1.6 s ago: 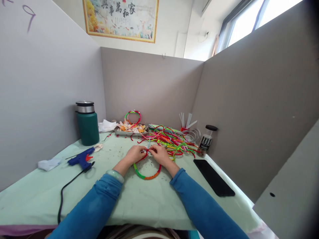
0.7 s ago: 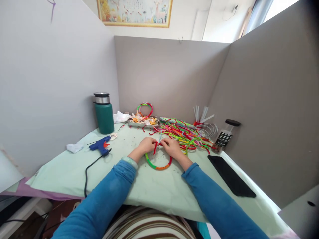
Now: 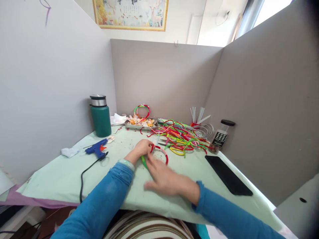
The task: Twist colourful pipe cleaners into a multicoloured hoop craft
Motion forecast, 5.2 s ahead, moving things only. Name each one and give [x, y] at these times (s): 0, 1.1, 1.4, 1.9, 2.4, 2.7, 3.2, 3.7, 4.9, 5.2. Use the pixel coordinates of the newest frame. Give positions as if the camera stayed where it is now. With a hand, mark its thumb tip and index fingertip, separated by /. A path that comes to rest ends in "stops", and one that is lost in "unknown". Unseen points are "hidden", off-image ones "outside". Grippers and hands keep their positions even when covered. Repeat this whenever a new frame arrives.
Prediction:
left hand: [154, 147]/[153, 150] [156, 141]/[156, 146] [155, 140]/[155, 146] [158, 143]/[159, 142] [156, 143]/[158, 143] [156, 144]/[158, 144] [157, 142]/[157, 146] [155, 145]/[157, 146] [158, 143]/[155, 148] [157, 142]/[156, 147]
right hand: [148, 174]/[147, 147] [160, 143]/[157, 145] stops

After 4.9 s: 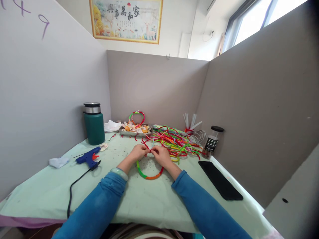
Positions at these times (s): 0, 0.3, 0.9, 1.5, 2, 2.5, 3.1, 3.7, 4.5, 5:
left hand: [150, 151]/[147, 156] [149, 149]/[148, 155] [150, 150]/[152, 148] [149, 152]/[151, 150] [150, 150]/[150, 150] [147, 149]/[147, 150] [149, 146]/[149, 146] [146, 154]/[150, 149] [150, 152]/[147, 156] [151, 147]/[148, 155]
right hand: [152, 151]/[150, 152] [152, 152]/[149, 152] [154, 150]/[152, 151] [153, 151]/[151, 151] [153, 148]/[152, 151] [154, 147]/[153, 148] [156, 146]/[154, 146] [155, 150]/[153, 151] [152, 152]/[151, 152] [153, 151]/[151, 153]

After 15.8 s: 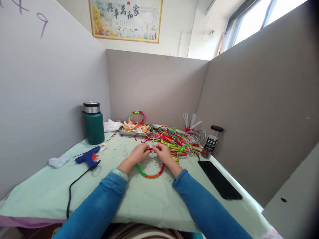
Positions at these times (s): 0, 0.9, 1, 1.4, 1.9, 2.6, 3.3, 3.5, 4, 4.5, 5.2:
multicoloured pipe cleaner hoop: [151, 163] [151, 165] [151, 163] [147, 150] [152, 148] [151, 149] [151, 149] [152, 148] [154, 148] [152, 141] [146, 135]
light blue pipe cleaner: [153, 143] [153, 143] [153, 143] [153, 143] [153, 143] [153, 143] [153, 143] [153, 143] [153, 143] [153, 143] [148, 150]
left hand: [150, 151]/[149, 151] [150, 148]/[149, 153] [148, 146]/[148, 151] [139, 140]/[140, 142] unknown
right hand: [153, 148]/[153, 150] [153, 147]/[152, 151] [156, 144]/[153, 149] [157, 143]/[156, 147] [162, 140]/[160, 144] [160, 143]/[158, 144] [160, 142]/[159, 144] [162, 141]/[161, 143] [162, 141]/[162, 144] [158, 143]/[156, 144] [153, 148]/[152, 148]

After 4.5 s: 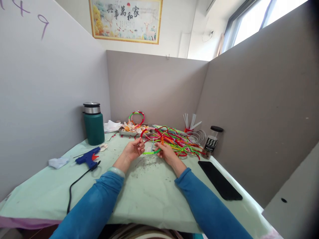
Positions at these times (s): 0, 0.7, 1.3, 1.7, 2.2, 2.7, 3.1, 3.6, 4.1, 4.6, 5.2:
multicoloured pipe cleaner hoop: [152, 141] [146, 136] [145, 135] [155, 137] [152, 148] stops
light blue pipe cleaner: [153, 147] [148, 150] [148, 148] [162, 138] [155, 141] [155, 146] [156, 145] [158, 147] [158, 149] [157, 146] [160, 151]
left hand: [142, 138]/[141, 142] [141, 136]/[141, 138] [142, 136]/[143, 138] [150, 147]/[148, 151] [152, 150]/[153, 145] [152, 149]/[151, 151] [154, 149]/[153, 151] [155, 152]/[154, 153] [157, 152]/[153, 157] [155, 152]/[153, 157] [149, 157]/[149, 157]
right hand: [158, 143]/[156, 145] [153, 148]/[152, 148] [153, 145]/[152, 146] [160, 140]/[160, 143] [155, 144]/[157, 145] [158, 141]/[159, 146] [160, 140]/[157, 142] [161, 140]/[160, 141] [162, 139]/[161, 143] [158, 142]/[157, 145] [161, 139]/[160, 143]

